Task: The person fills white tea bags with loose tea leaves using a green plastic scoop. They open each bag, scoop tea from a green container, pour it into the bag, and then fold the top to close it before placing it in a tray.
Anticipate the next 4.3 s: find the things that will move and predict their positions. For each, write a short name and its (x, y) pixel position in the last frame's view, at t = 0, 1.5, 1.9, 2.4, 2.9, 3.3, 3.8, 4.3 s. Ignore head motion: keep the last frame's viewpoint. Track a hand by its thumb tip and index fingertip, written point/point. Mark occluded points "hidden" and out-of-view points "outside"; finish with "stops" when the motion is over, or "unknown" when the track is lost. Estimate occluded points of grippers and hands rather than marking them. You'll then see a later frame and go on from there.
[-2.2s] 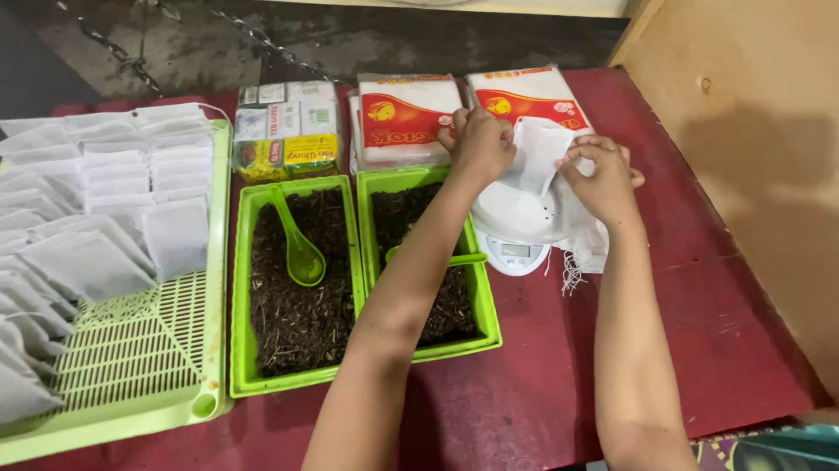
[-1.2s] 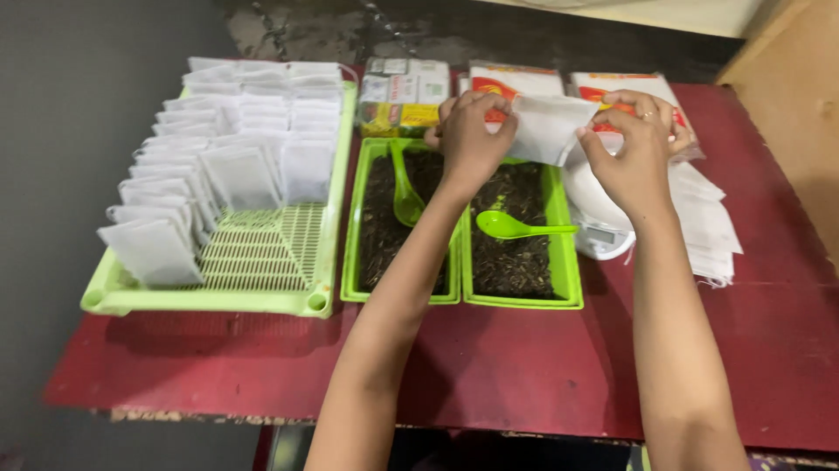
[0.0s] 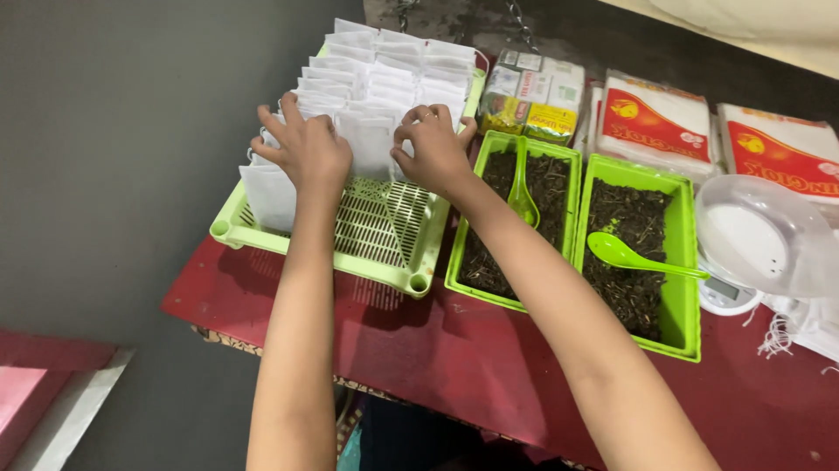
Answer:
left hand: (329, 140)/(334, 139) (555, 136)/(557, 126) (692, 176)/(692, 165) (811, 244)/(821, 217) (837, 301)/outside (836, 292)/(838, 279) (832, 292)/outside outside
right hand: (395, 154)/(399, 151) (593, 146)/(586, 146) (730, 170)/(730, 170) outside outside outside outside outside

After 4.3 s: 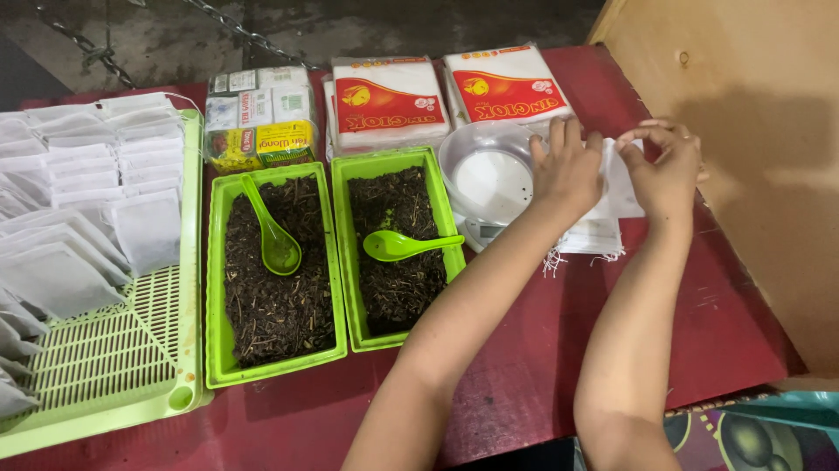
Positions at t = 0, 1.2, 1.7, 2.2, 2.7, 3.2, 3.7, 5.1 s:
white tea bag: (616, 183) (371, 195) (333, 203) (327, 215) (317, 200) (319, 202) (321, 222) (315, 205)
left hand: (599, 181)/(594, 144) (379, 180)/(378, 163) (333, 184)/(346, 173) (321, 195)/(332, 169) (352, 205)/(318, 167) (356, 212)/(331, 172) (344, 206)/(336, 201) (352, 210)/(330, 166)
right hand: (625, 146)/(621, 141) (398, 170)/(393, 168) (355, 160)/(348, 156) (356, 186)/(356, 176) (353, 181)/(349, 172) (340, 201)/(331, 201) (341, 201)/(332, 193) (349, 182)/(348, 174)

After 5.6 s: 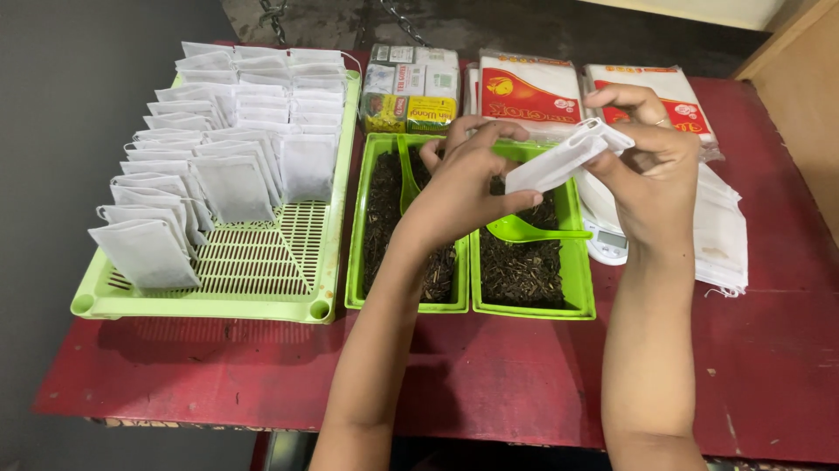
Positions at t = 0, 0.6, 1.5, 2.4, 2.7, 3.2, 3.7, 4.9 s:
white tea bag: (561, 160) (529, 176) (493, 158) (494, 158) (494, 157) (497, 160) (499, 162) (500, 168)
green plastic scoop: (527, 232) (527, 232) (526, 230) (510, 235) (528, 210) (529, 216) (541, 187) (542, 234)
left hand: (541, 206)/(529, 194) (496, 200)/(512, 171) (466, 175)/(465, 150) (473, 172)/(471, 150) (469, 173)/(464, 158) (468, 188)/(467, 156) (469, 189)/(468, 157) (482, 189)/(466, 178)
right hand: (586, 151)/(581, 142) (553, 186)/(546, 154) (560, 242)/(568, 233) (526, 226)/(522, 220) (547, 199)/(550, 194) (553, 198)/(558, 189) (540, 186)/(542, 179) (562, 215)/(556, 211)

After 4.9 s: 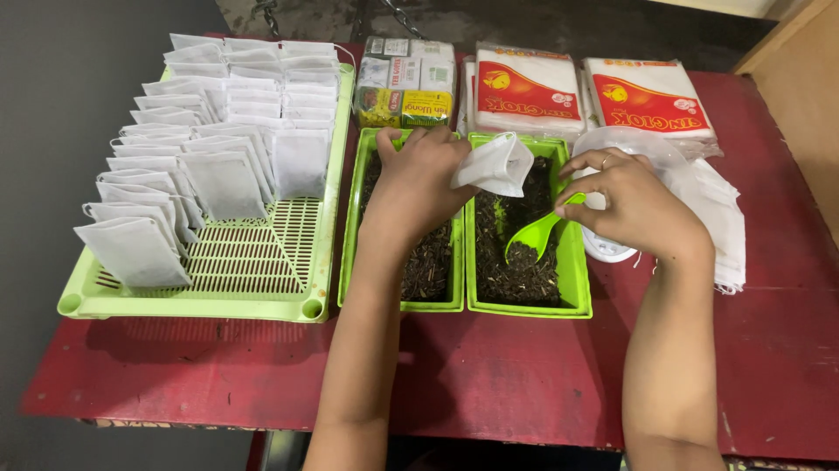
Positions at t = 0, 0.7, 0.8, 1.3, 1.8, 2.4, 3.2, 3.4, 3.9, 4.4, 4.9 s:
white tea bag: (496, 165) (489, 169) (486, 169) (492, 189) (499, 200) (497, 188) (488, 178) (490, 178) (501, 177) (525, 178) (541, 174)
green plastic scoop: (539, 233) (549, 213) (557, 197) (587, 157) (577, 160) (577, 138) (536, 222) (526, 239) stops
left hand: (477, 186)/(461, 175) (466, 192)/(455, 186) (464, 194)/(455, 186) (479, 220)/(464, 205) (500, 233)/(476, 217) (497, 219)/(484, 203) (483, 207)/(461, 196) (483, 207)/(464, 198) (497, 208)/(478, 196) (501, 233)/(482, 181) (512, 231)/(507, 187)
right hand: (559, 213)/(553, 209) (581, 186)/(582, 185) (596, 169)/(602, 161) (663, 130)/(669, 141) (641, 140)/(639, 146) (646, 155)/(654, 139) (565, 203)/(579, 200) (584, 204)/(599, 214) (508, 189)/(519, 185) (563, 165)/(564, 166) (589, 161)/(586, 152)

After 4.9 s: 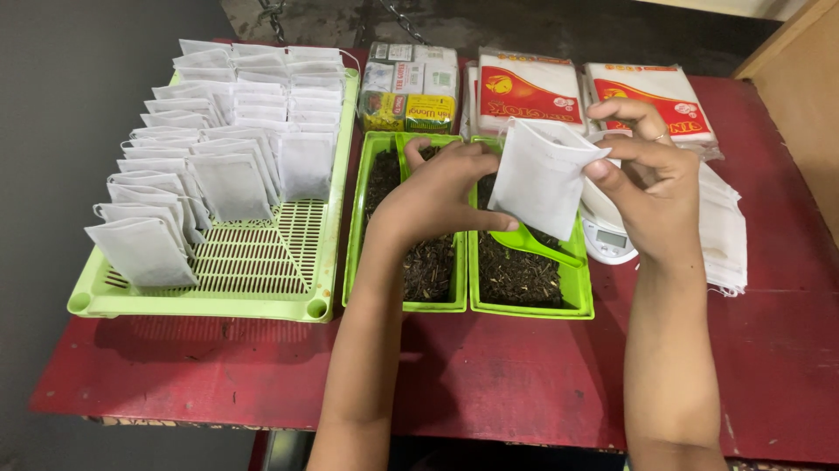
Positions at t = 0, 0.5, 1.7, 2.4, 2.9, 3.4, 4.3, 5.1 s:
white tea bag: (541, 177) (546, 155) (554, 140) (558, 164) (547, 185) (548, 191) (540, 191) (540, 192)
left hand: (513, 232)/(508, 189) (516, 213)/(482, 212) (511, 193)/(493, 181) (527, 194)/(507, 187) (527, 186)/(528, 170) (536, 184)/(537, 172) (534, 183)/(538, 173) (547, 180)/(528, 166)
right hand: (588, 163)/(586, 155) (589, 160)/(586, 135) (554, 178)/(554, 158) (547, 186)/(548, 157) (548, 189)/(549, 175) (552, 182)/(557, 167) (547, 185)/(562, 172) (545, 178)/(561, 170)

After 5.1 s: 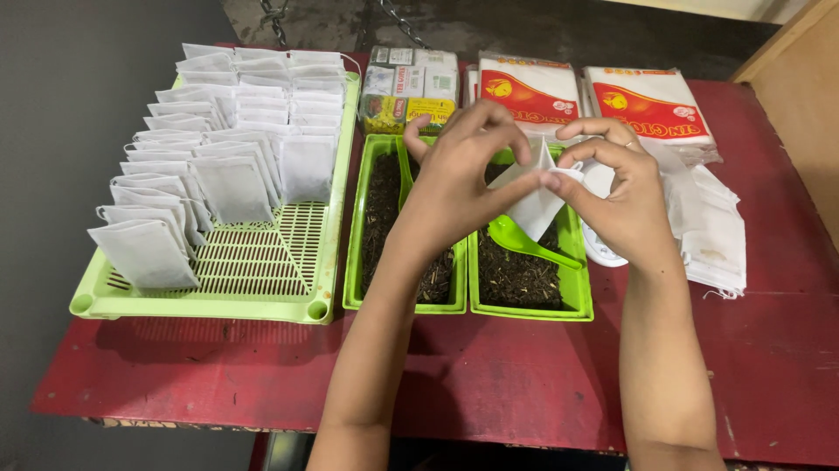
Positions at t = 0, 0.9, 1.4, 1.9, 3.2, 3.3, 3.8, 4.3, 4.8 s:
white tea bag: (537, 194) (520, 188) (519, 193) (525, 190) (536, 186) (539, 182) (546, 181) (539, 176) (510, 157)
left hand: (543, 181)/(525, 167) (513, 170)/(516, 163) (509, 175)/(512, 171) (509, 173)/(507, 169) (540, 213)/(539, 168) (531, 211)/(534, 171) (527, 228)/(511, 194) (521, 215)/(510, 181) (485, 193)/(476, 164)
right hand: (542, 180)/(558, 172) (549, 182)/(538, 151) (541, 185)/(538, 168) (548, 175)/(556, 168) (555, 174)/(560, 163) (563, 169)/(569, 160) (584, 159)/(585, 151) (579, 170)/(578, 133) (548, 264)/(565, 245)

